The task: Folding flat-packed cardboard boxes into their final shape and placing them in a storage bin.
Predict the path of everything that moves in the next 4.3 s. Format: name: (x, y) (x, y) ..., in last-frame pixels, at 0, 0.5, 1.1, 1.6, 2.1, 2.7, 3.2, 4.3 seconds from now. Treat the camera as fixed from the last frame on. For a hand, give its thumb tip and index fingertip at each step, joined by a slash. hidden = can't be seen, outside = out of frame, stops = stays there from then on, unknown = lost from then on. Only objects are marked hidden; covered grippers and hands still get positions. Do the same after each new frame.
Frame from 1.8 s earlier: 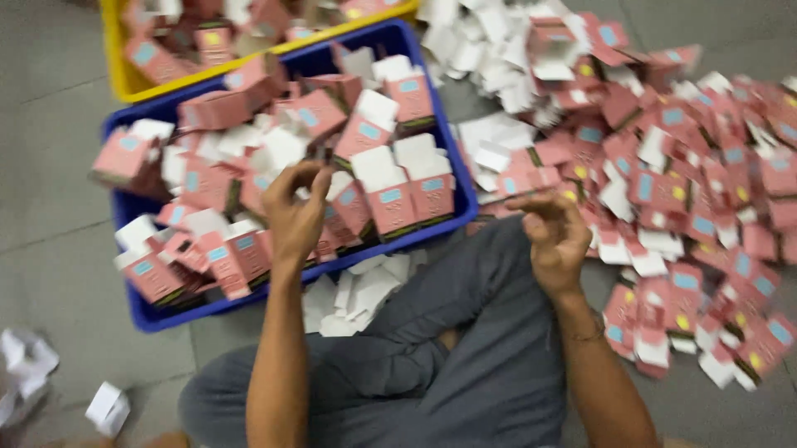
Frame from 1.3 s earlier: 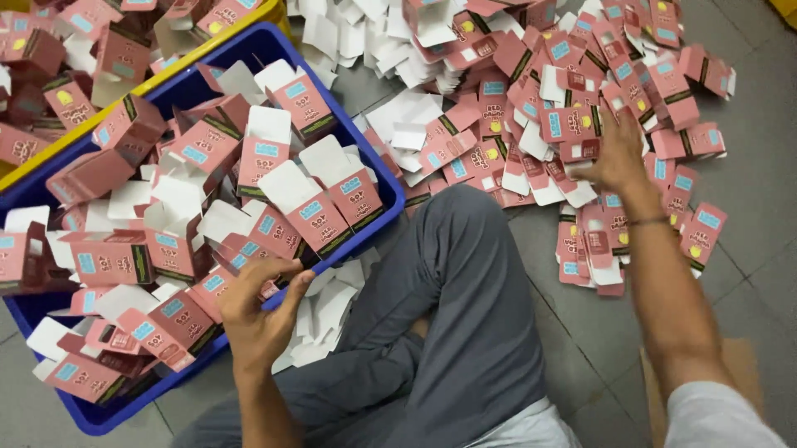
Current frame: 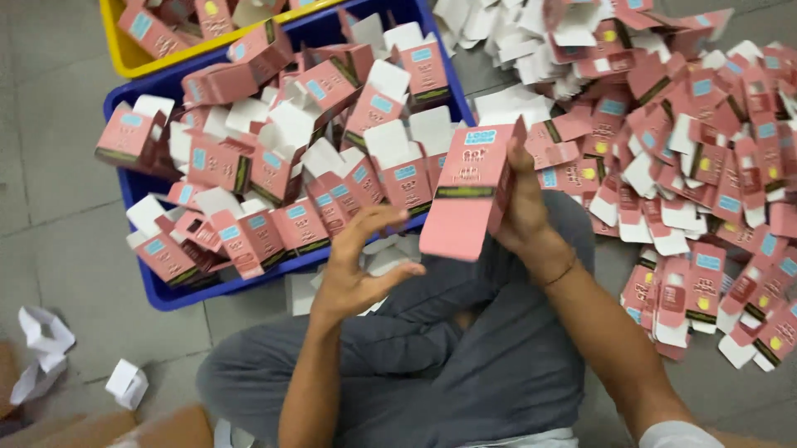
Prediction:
pink cardboard box: (476, 184) (423, 227) (393, 228) (409, 250) (418, 268) (400, 267) (404, 263) (416, 275)
left hand: (426, 266)/(407, 211) (406, 247)/(392, 207) (385, 259)/(337, 208) (399, 266)/(390, 237) (398, 259)/(392, 230) (386, 236)/(386, 214) (386, 237)/(394, 230) (386, 248)/(392, 232)
right hand: (522, 144)/(475, 139) (443, 192)/(406, 222) (419, 250)/(428, 175) (420, 263)/(421, 219) (425, 259)/(438, 201) (406, 265)/(408, 210) (407, 259)/(406, 219) (416, 257)/(411, 223)

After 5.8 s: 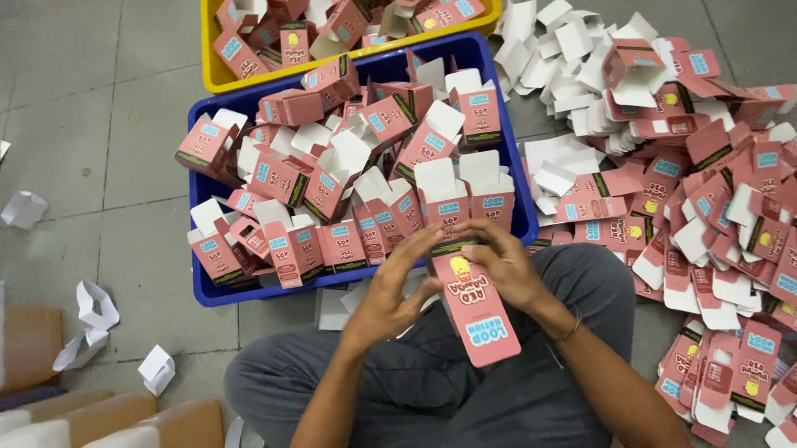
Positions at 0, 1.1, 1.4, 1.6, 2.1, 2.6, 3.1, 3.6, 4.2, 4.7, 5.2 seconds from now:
pink cardboard box: (473, 302) (479, 249) (485, 247) (482, 248) (477, 248) (458, 266) (447, 281) (452, 281) (452, 284) (453, 284) (458, 280)
white cardboard insert: hidden hidden hidden (396, 288) (401, 272) (418, 285) (431, 270) (450, 277) (449, 281) (449, 281) (454, 278)
left hand: (445, 283)/(445, 236) (410, 315)/(423, 295) (398, 315)/(412, 291) (400, 300)/(410, 294) (374, 290)/(373, 263) (420, 311)/(405, 263) (441, 290)/(446, 246) (463, 306)/(462, 262) (460, 309)/(451, 276) (462, 309)/(465, 267) (453, 301)/(462, 263)
right hand: (464, 252)/(454, 228) (473, 263)/(491, 247) (474, 261)/(488, 241) (476, 267)/(488, 240) (471, 268)/(481, 236) (452, 291)/(466, 253) (448, 299)/(456, 263) (454, 314)/(461, 260) (451, 314)/(460, 265) (453, 317)/(457, 267) (451, 310)/(463, 262)

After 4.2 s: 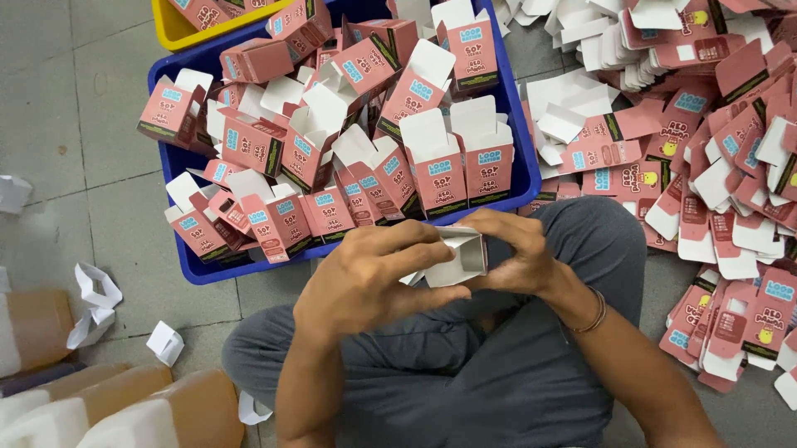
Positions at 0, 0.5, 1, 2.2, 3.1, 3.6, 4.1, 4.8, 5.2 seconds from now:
pink cardboard box: (451, 256) (452, 256) (457, 250) (473, 230) (336, 9) hidden hidden hidden hidden
white cardboard insert: (445, 260) (446, 260) (452, 253) (473, 237) hidden hidden hidden hidden hidden
pink cardboard box: (782, 171) (782, 171) (782, 171) (782, 171) (782, 171) (782, 171) (782, 171) (782, 171) (769, 141)
left hand: (458, 291)/(447, 254) (461, 289)/(464, 244) (451, 278)/(460, 237) (477, 269)/(480, 242) (328, 52)/(311, 37) (384, 150)/(377, 136) (474, 285)/(469, 276) (507, 301)/(500, 285) (506, 295)/(499, 282)
right hand: (453, 282)/(460, 231) (454, 286)/(457, 233) (452, 279)/(465, 227) (458, 252)/(475, 216) (538, 172)/(546, 129) (521, 176)/(528, 151) (709, 162)/(732, 152) (725, 215)/outside (747, 175)/(752, 165)

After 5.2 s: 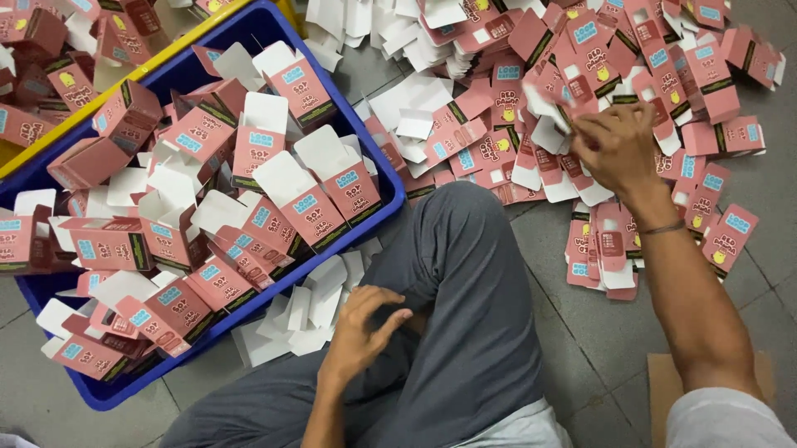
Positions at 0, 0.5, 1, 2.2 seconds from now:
pink cardboard box: (557, 109) (389, 224) (305, 296) (261, 287)
left hand: (409, 315)/(401, 304) (353, 277)/(338, 250) (273, 283)/(276, 284) (330, 294)/(280, 244)
right hand: (572, 131)/(573, 122) (434, 175)/(431, 181) (380, 231)/(363, 220) (352, 304)/(350, 281)

